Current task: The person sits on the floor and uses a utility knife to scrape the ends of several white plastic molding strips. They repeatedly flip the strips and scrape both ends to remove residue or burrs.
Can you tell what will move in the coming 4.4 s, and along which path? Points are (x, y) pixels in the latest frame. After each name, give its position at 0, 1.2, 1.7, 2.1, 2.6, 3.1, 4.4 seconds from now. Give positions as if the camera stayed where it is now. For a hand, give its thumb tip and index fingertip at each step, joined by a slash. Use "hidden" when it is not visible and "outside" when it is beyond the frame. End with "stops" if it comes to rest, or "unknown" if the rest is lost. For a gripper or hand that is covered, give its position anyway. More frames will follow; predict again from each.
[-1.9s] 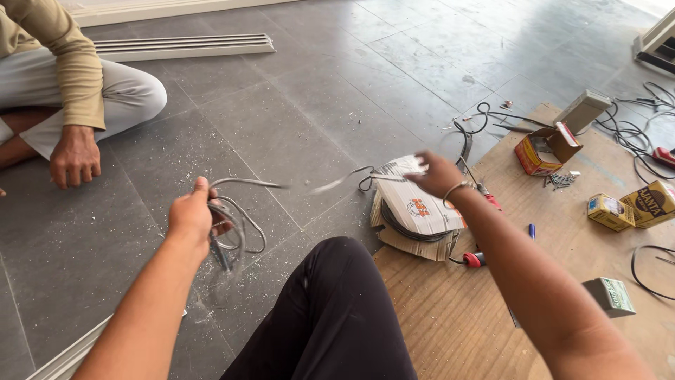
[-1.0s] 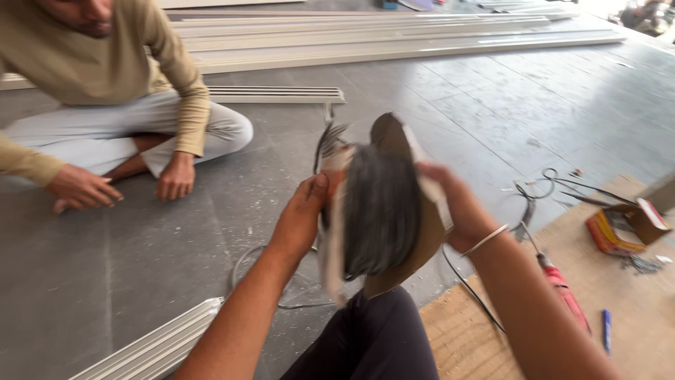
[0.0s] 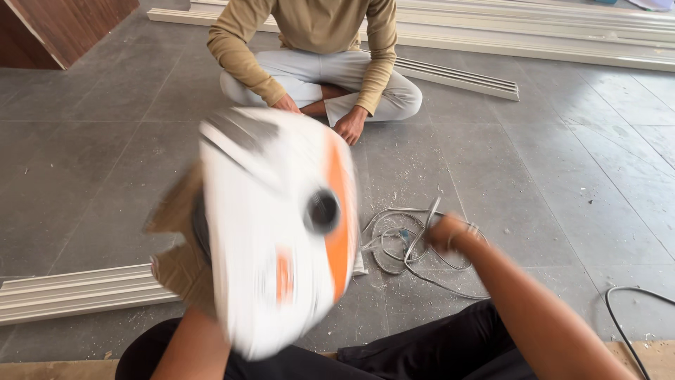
cardboard spool of dark cord: (258, 230) (288, 179) (279, 274) (303, 199) (315, 270) (334, 161) (286, 254)
loose length of grey cord: (413, 243) (460, 245) (473, 235) (487, 244) (487, 248) (481, 254) (476, 250)
left hand: (228, 191)/(253, 178) (249, 154)/(269, 149) (260, 215)/(285, 209) (254, 165)/(275, 158) (287, 198)/(297, 185) (270, 148)/(283, 143) (271, 194)/(287, 189)
right hand: (416, 240)/(420, 244) (352, 258)/(352, 262) (588, 109)/(578, 127) (372, 230)/(371, 223) (563, 122)/(545, 128) (344, 245)/(346, 217) (521, 180)/(523, 175)

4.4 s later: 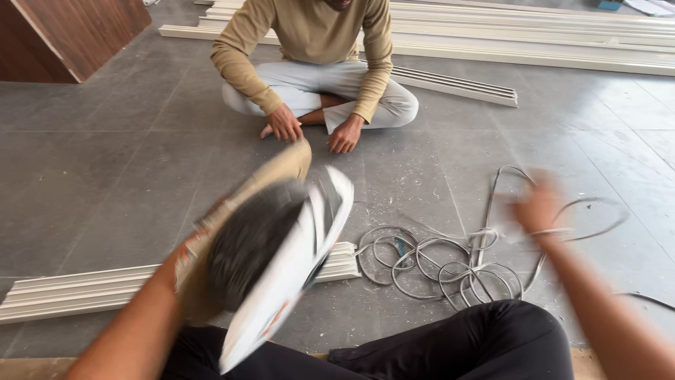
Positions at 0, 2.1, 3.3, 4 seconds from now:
cardboard spool of dark cord: (266, 251) hidden (632, 361) (632, 361)
loose length of grey cord: (464, 253) (482, 271) (475, 249) (484, 247)
white ribbed plastic molding strip: (174, 283) (215, 281) (225, 273) (213, 271)
left hand: (259, 197)/(276, 192) (354, 268)/(347, 254) (345, 221)/(343, 223) (326, 288)/(328, 246)

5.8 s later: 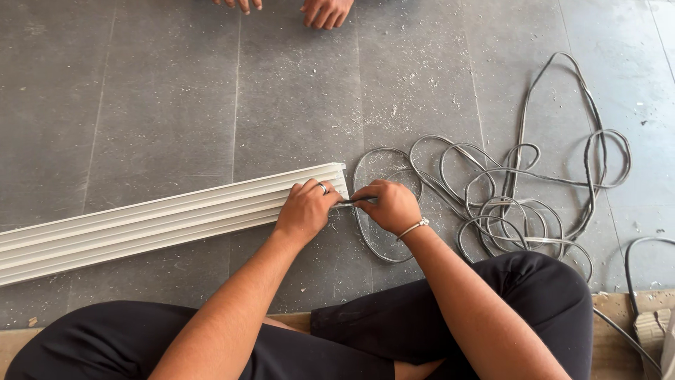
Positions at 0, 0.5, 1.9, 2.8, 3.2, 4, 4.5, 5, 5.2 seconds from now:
loose length of grey cord: (506, 195) (507, 197) (505, 191) (488, 179) (493, 180) (480, 189) (497, 184) (481, 198) (469, 199)
white ribbed plastic molding strip: (163, 224) (169, 223) (122, 224) (77, 209) (102, 195) (274, 148) (195, 153) (72, 170) (84, 170)
left hand: (328, 199)/(339, 198) (328, 200)/(330, 203) (225, 200)/(226, 190) (145, 207)/(139, 204) (172, 195)/(151, 183) (72, 194)/(25, 184) (135, 154)/(128, 137) (250, 178)/(257, 160) (243, 172)/(253, 158)
right hand: (356, 206)/(355, 200) (356, 205)/(354, 205) (341, 184)/(344, 177) (286, 178)/(284, 167) (316, 166)/(325, 159) (457, 144)/(466, 139) (400, 155)/(397, 151) (316, 176)/(317, 174) (319, 175)/(322, 174)

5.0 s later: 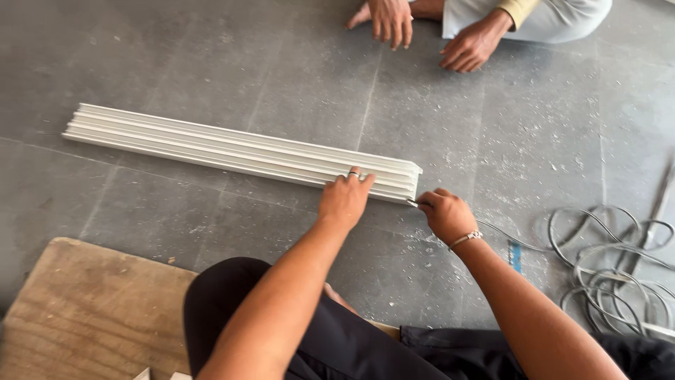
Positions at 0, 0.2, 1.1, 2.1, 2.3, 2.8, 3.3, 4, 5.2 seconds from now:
loose length of grey cord: (606, 269) (589, 267) (585, 256) (647, 273) (647, 273) (647, 273) (642, 267) (643, 266) (649, 267)
white ribbed plastic molding strip: (241, 152) (248, 154) (255, 155) (270, 173) (275, 182) (287, 188) (306, 185) (303, 178) (302, 181)
small blue cutting blade: (515, 256) (515, 256) (515, 256) (515, 256) (514, 254) (462, 249) (461, 201) (458, 200) (485, 235)
left hand: (359, 192)/(369, 177) (355, 185)/(365, 174) (366, 185)/(375, 175) (380, 194)/(384, 179) (384, 200)/(389, 187) (437, 217)/(433, 195) (457, 212)/(453, 206) (456, 216)/(454, 210) (455, 208)/(455, 201)
right hand: (420, 204)/(420, 203) (423, 204)/(424, 204) (464, 202)/(466, 203) (514, 276)/(525, 282) (497, 266)/(517, 269) (449, 254)/(444, 255) (449, 219)/(450, 212) (447, 219)/(445, 212) (463, 214)/(466, 206)

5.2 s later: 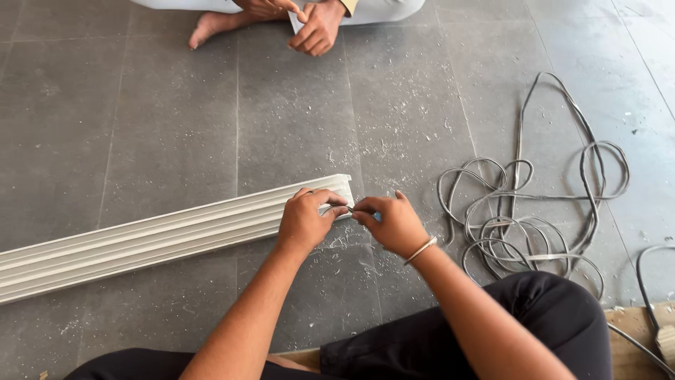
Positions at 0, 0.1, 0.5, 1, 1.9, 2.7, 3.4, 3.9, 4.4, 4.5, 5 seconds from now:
loose length of grey cord: (522, 211) (521, 205) (519, 199) (521, 201) (518, 202) (532, 200) (512, 204) (499, 205) (500, 198) (485, 189) (466, 195)
white ribbed plastic molding strip: (169, 237) (168, 237) (192, 228) (196, 229) (193, 230) (131, 247) (143, 242) (291, 198) (260, 205) (213, 214) (104, 243)
left hand: (347, 211)/(345, 202) (346, 207)/(343, 199) (336, 197)/(340, 194) (335, 200)/(340, 198) (328, 198)/(335, 199) (187, 234)/(188, 231) (180, 230)/(159, 220) (104, 236)/(78, 231) (120, 202)/(115, 187) (197, 194)/(196, 179) (277, 232)/(265, 210)
right hand: (357, 213)/(358, 203) (361, 211)/(359, 204) (364, 196)/(358, 192) (363, 199)/(355, 198) (346, 208)/(349, 201) (413, 183)/(397, 177) (345, 195)/(342, 190) (448, 167)/(452, 163) (427, 177)/(423, 171) (386, 187)/(384, 182) (314, 208)/(312, 205)

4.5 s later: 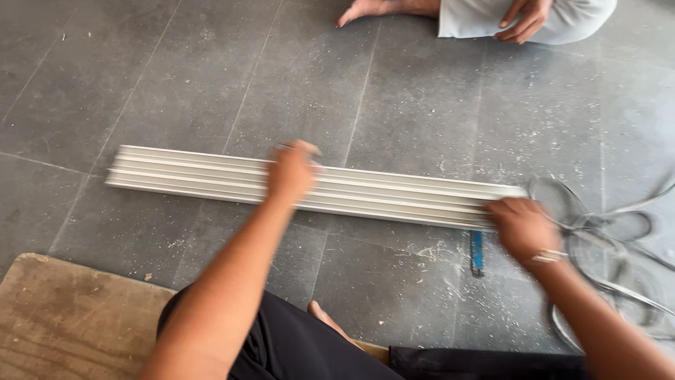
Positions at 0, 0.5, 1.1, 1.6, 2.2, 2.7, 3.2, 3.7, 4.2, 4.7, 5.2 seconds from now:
loose length of grey cord: (606, 253) (592, 254) (571, 246) (571, 247) (608, 259) (620, 262) stops
white ribbed plastic molding strip: (314, 188) (221, 184) (227, 184) (225, 184) (210, 186) (258, 200) (280, 207) (303, 208) stops
small blue cutting blade: (477, 253) (477, 253) (477, 253) (477, 253) (477, 253) (474, 246) (471, 240) (472, 228) stops
left hand: (308, 165)/(310, 151) (367, 224)/(360, 199) (373, 221)/(363, 195) (374, 221)/(362, 196) (373, 219)/(368, 198) (406, 234)/(394, 210) (451, 235)/(445, 216) (461, 233)/(458, 228) stops
right hand: (491, 215)/(487, 208) (410, 212)/(407, 208) (429, 209)/(428, 208) (441, 210)/(441, 208) (504, 221)/(505, 217) (463, 257)/(475, 262) (467, 252)/(466, 249) (453, 244)/(452, 235) (450, 243)/(451, 235) (452, 245)/(452, 237) (454, 248)/(454, 241)

